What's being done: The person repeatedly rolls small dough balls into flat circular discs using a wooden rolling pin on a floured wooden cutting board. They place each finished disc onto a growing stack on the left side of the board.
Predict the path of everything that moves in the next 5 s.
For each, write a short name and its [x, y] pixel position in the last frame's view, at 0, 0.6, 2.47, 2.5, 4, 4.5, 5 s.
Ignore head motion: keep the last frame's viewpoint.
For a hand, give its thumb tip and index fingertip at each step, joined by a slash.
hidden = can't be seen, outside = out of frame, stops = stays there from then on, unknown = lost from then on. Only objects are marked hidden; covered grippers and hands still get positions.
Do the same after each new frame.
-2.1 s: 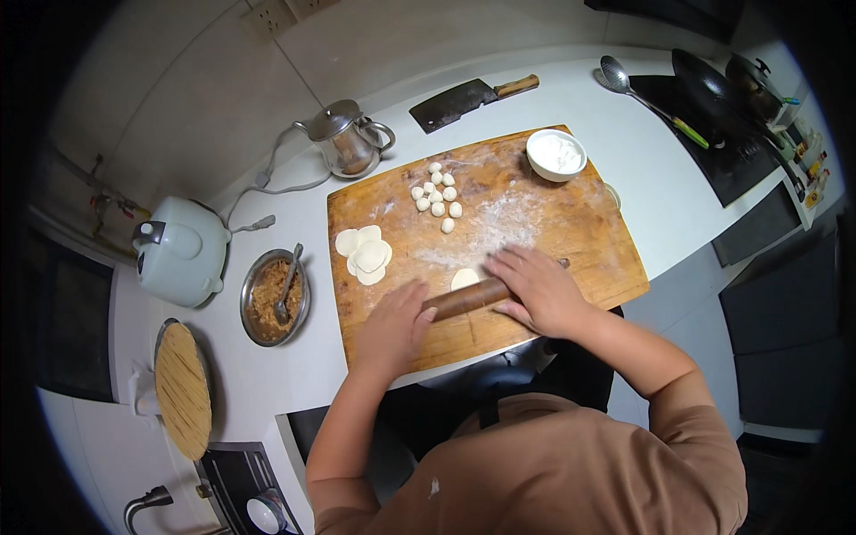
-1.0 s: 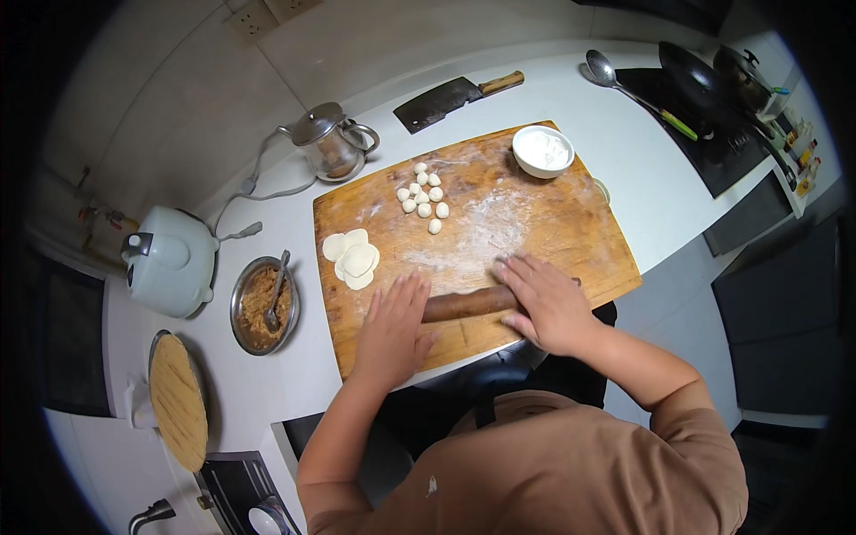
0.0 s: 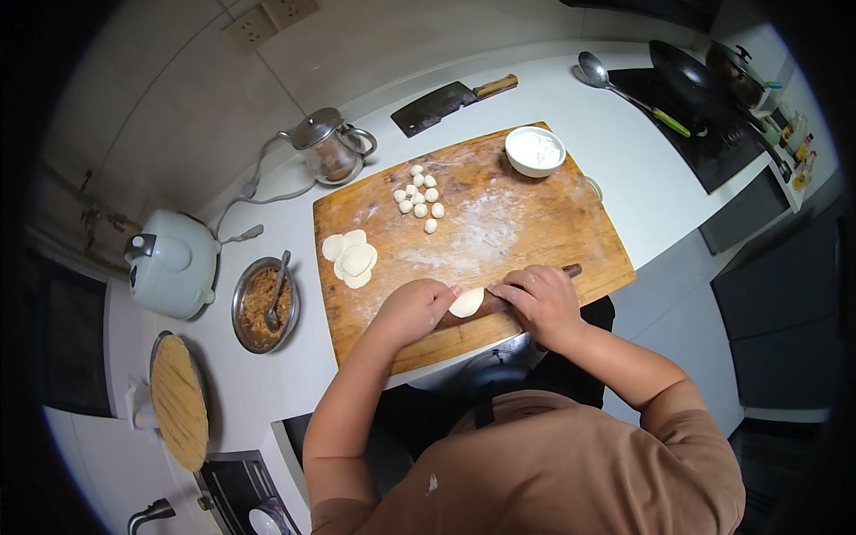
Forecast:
wooden rolling pin: [484, 304] [474, 321] [468, 300] [467, 300] [517, 188] stops
flat dough disc: [467, 302] [456, 293] [454, 308] [453, 308] [359, 261] stops
bunch of small dough balls: [420, 197] [420, 197] [420, 197] [420, 197] hidden [437, 228] [426, 222]
left hand: [456, 296]/[448, 300] [445, 286]/[447, 271] [449, 301]/[446, 293] [448, 300]/[444, 291] [489, 236]/[500, 225] [437, 248]/[437, 206] [490, 285]/[489, 239]
right hand: [510, 303]/[495, 287] [506, 313]/[487, 299] [497, 298]/[478, 284] [496, 297]/[478, 284] [567, 237]/[574, 200] stops

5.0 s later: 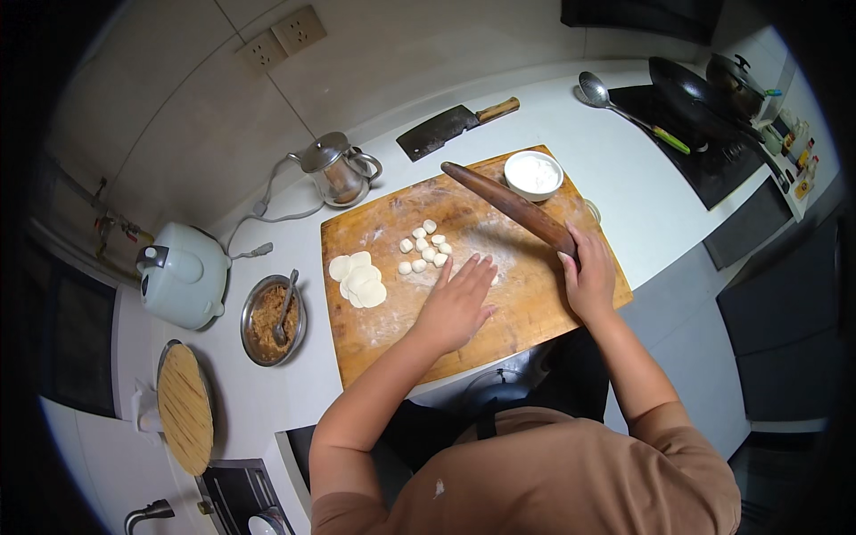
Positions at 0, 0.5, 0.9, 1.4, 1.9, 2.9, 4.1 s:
wooden rolling pin: [514, 209] [519, 204] [521, 206] [518, 216] [474, 319] [461, 314] [449, 308]
left hand: [489, 306]/[488, 262] [535, 274]/[531, 236] [538, 278]/[535, 240] [482, 323]/[492, 286] [430, 360]/[420, 314] [422, 324]/[418, 294] [422, 340]/[401, 293]
right hand: [565, 256]/[570, 222] [569, 256]/[576, 221] [571, 260]/[577, 224] [570, 265]/[574, 230] [509, 323]/[494, 296] [486, 326]/[479, 279] [473, 303]/[462, 264]

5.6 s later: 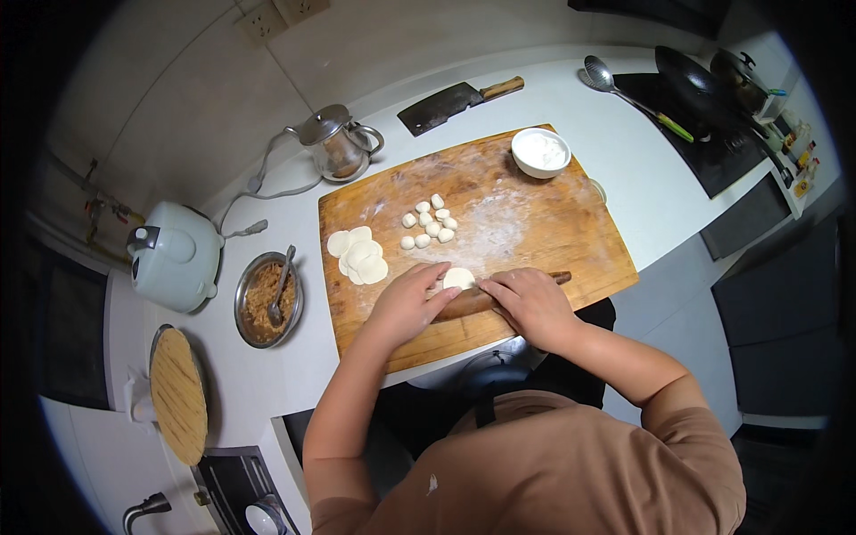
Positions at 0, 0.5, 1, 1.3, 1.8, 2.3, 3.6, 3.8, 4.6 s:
wooden rolling pin: [471, 301] [481, 324] [485, 322] [490, 313] [529, 258] [539, 266] [475, 265] [488, 292] [472, 289]
small white dough piece: [457, 280] [468, 300] [469, 305] [462, 265] [428, 169] [489, 166] [479, 271] stops
left hand: [446, 288]/[443, 265] [453, 299]/[451, 289] [461, 300]/[455, 291] [453, 258]/[448, 252] [419, 169]/[421, 160] [490, 199]/[486, 178] [439, 275]/[429, 236] [456, 301]/[467, 271] [434, 316]/[423, 268]
right hand: [498, 308]/[482, 282] [514, 323]/[492, 308] [515, 323]/[494, 309] [523, 313]/[504, 300] [570, 264]/[565, 248] [579, 269]/[574, 254] [499, 255]/[501, 213] [515, 304]/[508, 265] [498, 292]/[490, 262]

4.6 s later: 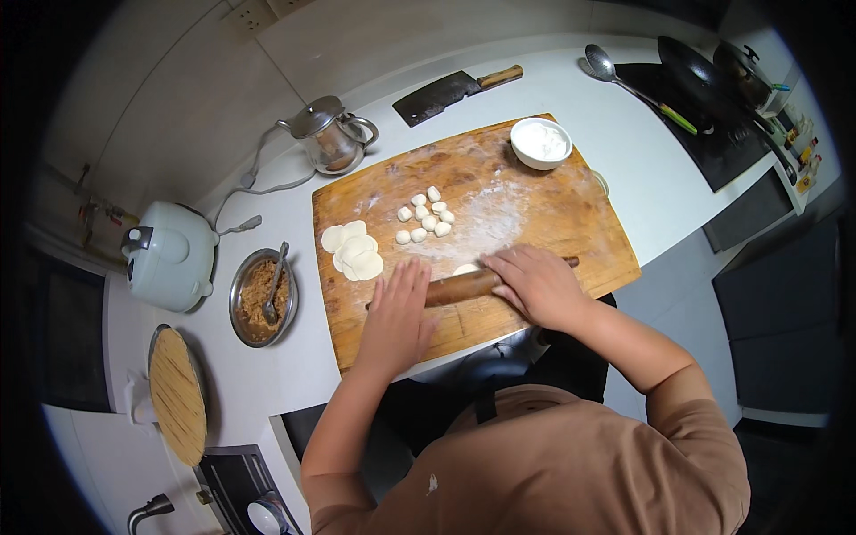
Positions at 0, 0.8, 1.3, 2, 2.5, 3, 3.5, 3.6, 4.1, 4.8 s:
wooden rolling pin: [469, 285] [476, 316] [479, 316] [497, 326] [493, 322] [460, 295] [460, 295] [467, 302] [489, 301] [495, 265]
small white dough piece: [465, 272] [465, 282] [401, 269] [363, 252] stops
small white dough piece: [403, 237] [403, 237] [403, 237] [427, 265] [445, 285] [453, 282] [453, 282] [453, 282] [431, 268] [395, 186]
left hand: [431, 313]/[419, 263] [456, 277]/[450, 263] [394, 265]/[393, 252] [423, 315]/[435, 280] [429, 320]/[440, 277] [425, 332]/[414, 281] [426, 319]/[414, 278] [431, 312]/[423, 279] [424, 261]/[418, 255] [397, 210]/[389, 185]
right hand: [496, 288]/[488, 257] [510, 323]/[488, 301] [517, 319]/[494, 301] [540, 315]/[513, 305] [535, 312]/[507, 303] [489, 305]/[472, 273] [484, 308]/[475, 258] [490, 315]/[477, 273] [522, 300]/[505, 275] [530, 273]/[525, 244]

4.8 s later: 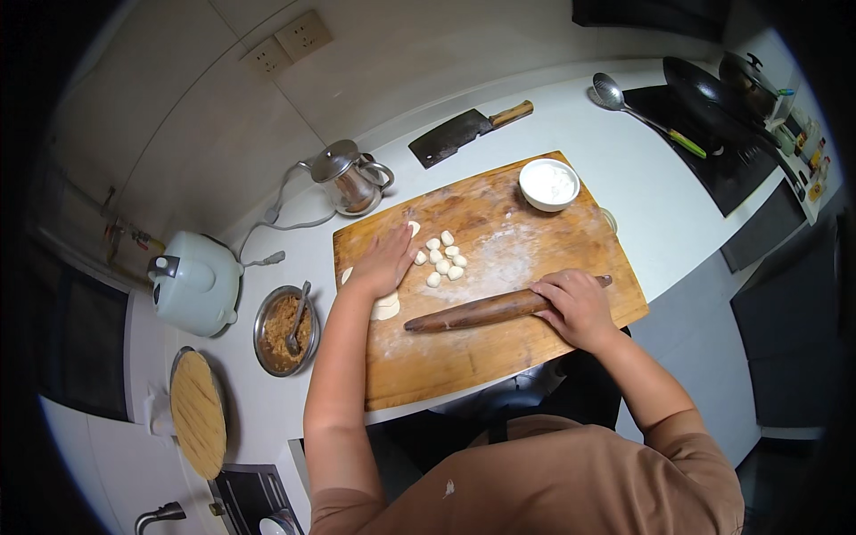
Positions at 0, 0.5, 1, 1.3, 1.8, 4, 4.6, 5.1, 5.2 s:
wooden rolling pin: [506, 306] [509, 322] [510, 349] [502, 327] [492, 328] [470, 338] [464, 312] [475, 362] [479, 365]
small white dough piece: [412, 229] [507, 217] [487, 317] [487, 317] [487, 317] [487, 317] [487, 317] [487, 317] [465, 327]
left hand: [415, 251]/[407, 225] [501, 245]/[501, 215] [454, 351]/[472, 312] [450, 371]/[449, 322] [455, 365]/[438, 313] [438, 382]/[419, 331] [432, 339]/[410, 293] [438, 333]/[435, 315] [452, 319]/[447, 305]
right hand: [540, 313]/[534, 286] [538, 324]/[527, 300] [539, 346]/[524, 323] [530, 335]/[520, 307] [510, 339]/[503, 290] [488, 350]/[476, 302] [486, 313]/[491, 265] [508, 369]/[492, 336] [508, 368]/[492, 339]

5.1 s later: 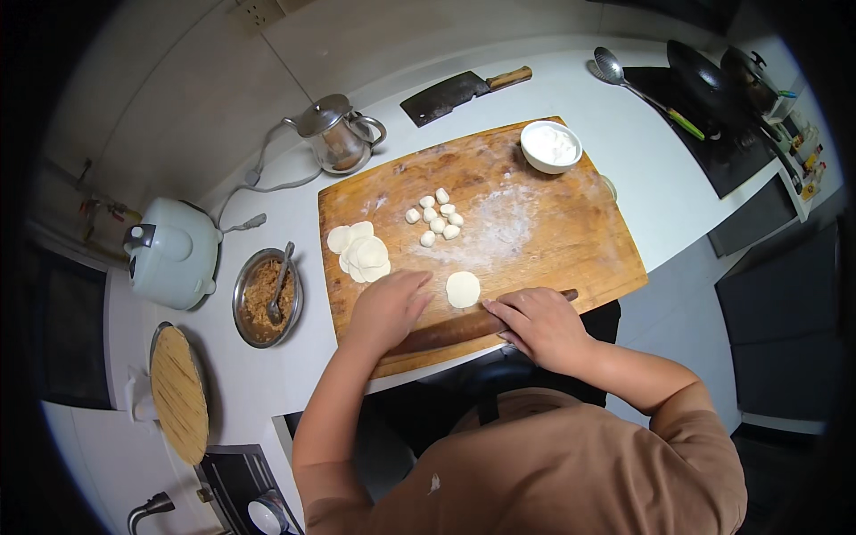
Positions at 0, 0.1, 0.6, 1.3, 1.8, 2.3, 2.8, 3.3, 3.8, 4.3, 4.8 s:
wooden rolling pin: [471, 328] [475, 331] [474, 329] [493, 323] [493, 327] [457, 287] [454, 292] [464, 298] [477, 299] [506, 275] [583, 154]
small white dough piece: [463, 289] [461, 289] [431, 277] [366, 254] stops
small white dough piece: [427, 238] [427, 238] [427, 238] [450, 278] hidden hidden hidden [451, 289] [460, 303] [454, 234] [442, 166]
left hand: [430, 297]/[427, 278] [445, 283]/[439, 268] [416, 270]/[414, 258] [436, 306]/[448, 269] [443, 325]/[462, 284] [420, 328]/[404, 276] [425, 335]/[401, 281] [424, 296]/[423, 277] [456, 296]/[452, 294] [445, 229]/[439, 219] [425, 167]/[418, 151]
right hand: [505, 336]/[490, 300] [505, 335]/[489, 304] [506, 333]/[488, 304] [528, 323]/[511, 298] [528, 320]/[507, 299] [482, 289]/[470, 253] [475, 302]/[465, 248] [490, 307]/[474, 278] [501, 301]/[479, 284] [543, 277]/[533, 257] [620, 216]/[633, 181]

